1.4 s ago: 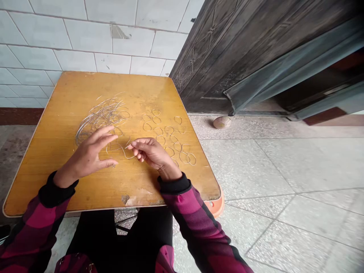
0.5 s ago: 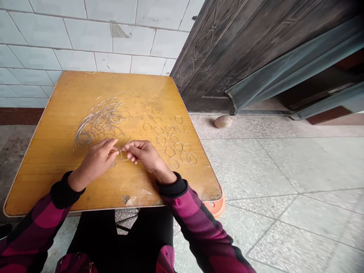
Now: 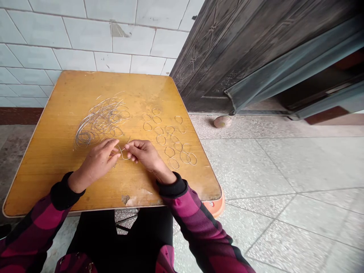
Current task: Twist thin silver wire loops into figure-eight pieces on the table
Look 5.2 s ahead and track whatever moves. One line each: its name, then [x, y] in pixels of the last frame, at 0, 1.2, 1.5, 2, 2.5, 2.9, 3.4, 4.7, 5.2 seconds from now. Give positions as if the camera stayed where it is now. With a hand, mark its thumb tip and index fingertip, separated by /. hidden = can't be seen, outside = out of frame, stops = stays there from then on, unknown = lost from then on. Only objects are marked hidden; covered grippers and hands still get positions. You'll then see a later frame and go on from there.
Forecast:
thin silver wire loop: [127, 152] [124, 155] [125, 155] [121, 144] [125, 148] [126, 151] [125, 150] [123, 144] [122, 146]
left hand: [117, 153]/[121, 142] [121, 153]/[118, 160] [121, 153]/[119, 160] [115, 142]/[115, 147] [121, 147]/[120, 152] [124, 152]/[122, 157] [125, 158]/[123, 157] [121, 150]/[121, 154] [121, 150]/[121, 157]
right hand: [124, 146]/[126, 152] [119, 153]/[121, 161] [120, 152]/[123, 159] [125, 145]/[124, 137] [122, 157]/[119, 137] [125, 157]/[117, 141] [125, 157]/[118, 139] [122, 147]/[125, 153] [119, 149]/[123, 156]

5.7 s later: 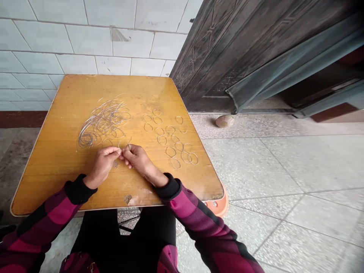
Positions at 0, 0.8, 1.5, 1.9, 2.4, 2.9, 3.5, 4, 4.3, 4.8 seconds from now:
thin silver wire loop: [124, 146] [124, 143] [130, 143] [158, 146] [163, 160] [162, 163] stops
thin silver wire loop: hidden hidden hidden hidden hidden hidden [106, 142] [113, 151] [117, 150] [122, 144]
left hand: [123, 151]/[121, 157] [124, 150]/[124, 154] [127, 157]/[124, 146] [127, 157]/[124, 147] [126, 157]/[125, 148] [109, 147]/[110, 149] [103, 152]/[104, 158] [111, 155]/[108, 160] [113, 148]/[110, 150] [114, 146]/[112, 148]
right hand: [121, 150]/[123, 157] [125, 143]/[128, 152] [130, 141]/[135, 152] [161, 146]/[164, 154] [165, 149]/[172, 157] [133, 186]/[136, 188] [116, 168]/[116, 167] [120, 161]/[119, 158] [119, 153]/[120, 153] [120, 151]/[121, 151]

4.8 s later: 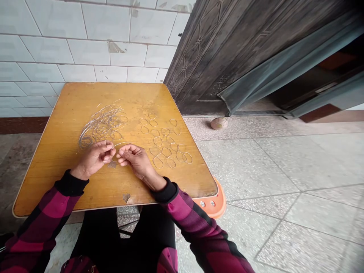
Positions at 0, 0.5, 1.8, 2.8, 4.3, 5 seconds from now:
thin silver wire loop: [121, 146] [121, 151] [119, 163] [128, 167] [117, 154] [115, 153]
left hand: [113, 147]/[111, 149] [116, 150]/[115, 152] [119, 155]/[115, 163] [110, 147]/[110, 143] [117, 149]/[118, 153] [115, 148]/[117, 149]
right hand: [119, 151]/[120, 152] [121, 152]/[120, 158] [117, 157]/[116, 163] [121, 154]/[122, 160] [116, 159]/[116, 163] [111, 160]/[112, 164]

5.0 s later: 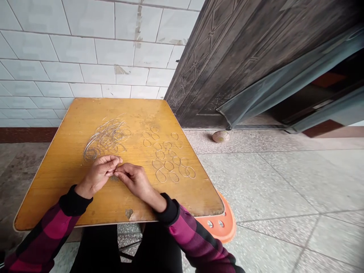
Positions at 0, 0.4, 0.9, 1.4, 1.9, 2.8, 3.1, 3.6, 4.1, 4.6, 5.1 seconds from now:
thin silver wire loop: [119, 166] [120, 165] [115, 161] [114, 176] [115, 160] [122, 168] [123, 168] [123, 170] [124, 169] [124, 172] [121, 170]
left hand: [120, 161]/[121, 162] [120, 163]/[120, 164] [113, 159]/[112, 159] [115, 159]/[116, 158] [114, 158]/[115, 159] [118, 167]/[122, 173] [118, 168]/[119, 175] [120, 169]/[123, 175] [121, 169]/[124, 174] [124, 171]/[124, 175] [121, 168]/[121, 172]
right hand: [116, 173]/[116, 177] [116, 174]/[116, 177] [118, 171]/[115, 172] [117, 177]/[108, 173] [126, 178]/[118, 175] [124, 168]/[134, 179] [125, 169]/[135, 179] [125, 169]/[135, 178] [126, 167]/[136, 177] [125, 169]/[134, 179] [130, 164]/[124, 173]

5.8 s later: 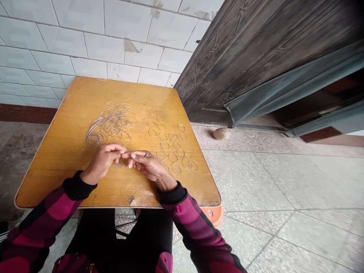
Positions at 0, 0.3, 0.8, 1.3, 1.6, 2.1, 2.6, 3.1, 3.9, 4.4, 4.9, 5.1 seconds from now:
thin silver wire loop: [127, 155] [127, 154] [128, 153] [130, 153] [133, 154] [132, 154] [131, 161] [131, 163] [122, 152] [127, 150] stops
left hand: [125, 153]/[126, 154] [126, 153]/[127, 155] [127, 152]/[127, 154] [126, 150]/[127, 153] [124, 157]/[125, 155] [125, 164]/[131, 153] [128, 165]/[128, 169] [129, 166]/[129, 170] [121, 142]/[119, 147] [125, 148]/[125, 152] [127, 149]/[127, 151] [127, 150]/[128, 151]
right hand: [132, 153]/[124, 155] [134, 152]/[125, 154] [133, 150]/[125, 152] [136, 148]/[128, 152] [142, 148]/[134, 153] [138, 149]/[135, 154] [132, 157]/[133, 159] [131, 159]/[131, 163] [125, 154]/[122, 155] [131, 152]/[126, 155] [133, 151]/[129, 154] [135, 150]/[130, 152]

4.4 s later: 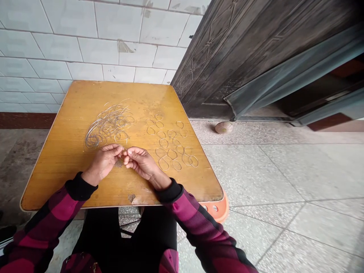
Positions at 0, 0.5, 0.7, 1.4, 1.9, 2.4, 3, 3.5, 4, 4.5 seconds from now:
thin silver wire loop: [125, 150] [125, 150] [127, 150] [127, 152] [129, 153] [124, 153] [126, 157] [126, 157] [133, 155] [132, 163]
left hand: [123, 148]/[123, 152] [124, 148]/[125, 151] [125, 150]/[126, 151] [126, 152]/[126, 154] [129, 155]/[129, 159] [124, 151]/[124, 155] [123, 152]/[122, 157] [123, 151]/[123, 156] [133, 163]/[129, 170] [132, 164]/[130, 170]
right hand: [128, 151]/[125, 154] [131, 150]/[127, 153] [133, 149]/[129, 152] [133, 153]/[131, 156] [131, 153]/[131, 158] [128, 155]/[127, 156] [121, 165]/[123, 154] [122, 164]/[123, 155] [132, 147]/[131, 143] [131, 154]/[134, 153]

